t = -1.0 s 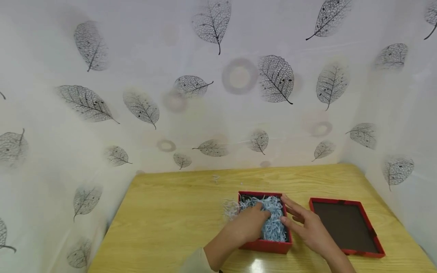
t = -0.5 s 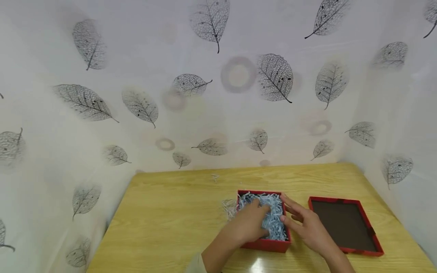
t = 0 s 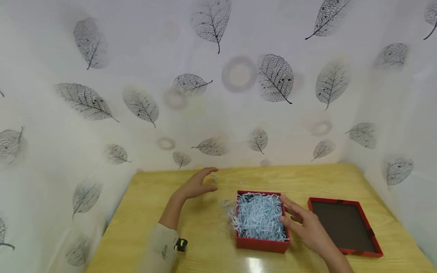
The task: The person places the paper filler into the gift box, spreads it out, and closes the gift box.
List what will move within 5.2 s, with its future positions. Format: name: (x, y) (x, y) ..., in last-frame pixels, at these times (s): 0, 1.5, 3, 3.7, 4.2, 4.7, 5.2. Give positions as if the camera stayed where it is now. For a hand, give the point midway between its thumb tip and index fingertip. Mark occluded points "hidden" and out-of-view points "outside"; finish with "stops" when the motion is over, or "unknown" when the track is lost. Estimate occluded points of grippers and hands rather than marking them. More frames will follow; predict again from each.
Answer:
left hand: (219, 179) (228, 217) (265, 221) (239, 206) (238, 221) (237, 227) (247, 214)

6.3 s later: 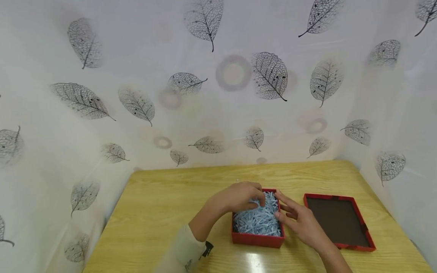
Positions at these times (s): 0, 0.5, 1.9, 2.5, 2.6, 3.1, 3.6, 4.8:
red gift box: (258, 219) (258, 219) (252, 216) (240, 204) (240, 204) (238, 214) stops
red box lid with ribbon bow: (339, 221) (339, 221) (339, 221) (339, 221) (339, 221) (339, 221) (334, 222) (251, 186)
light blue shredded paper filler: (257, 217) (260, 218) (237, 204) (237, 204) (237, 204) (237, 204) (237, 204) hidden
left hand: (261, 211) (261, 223) (234, 188) (222, 182) (223, 181) (266, 203) (308, 216) (227, 177)
right hand: (275, 203) (274, 203) (268, 198) (258, 191) (258, 190) (330, 192) (359, 217) (275, 181)

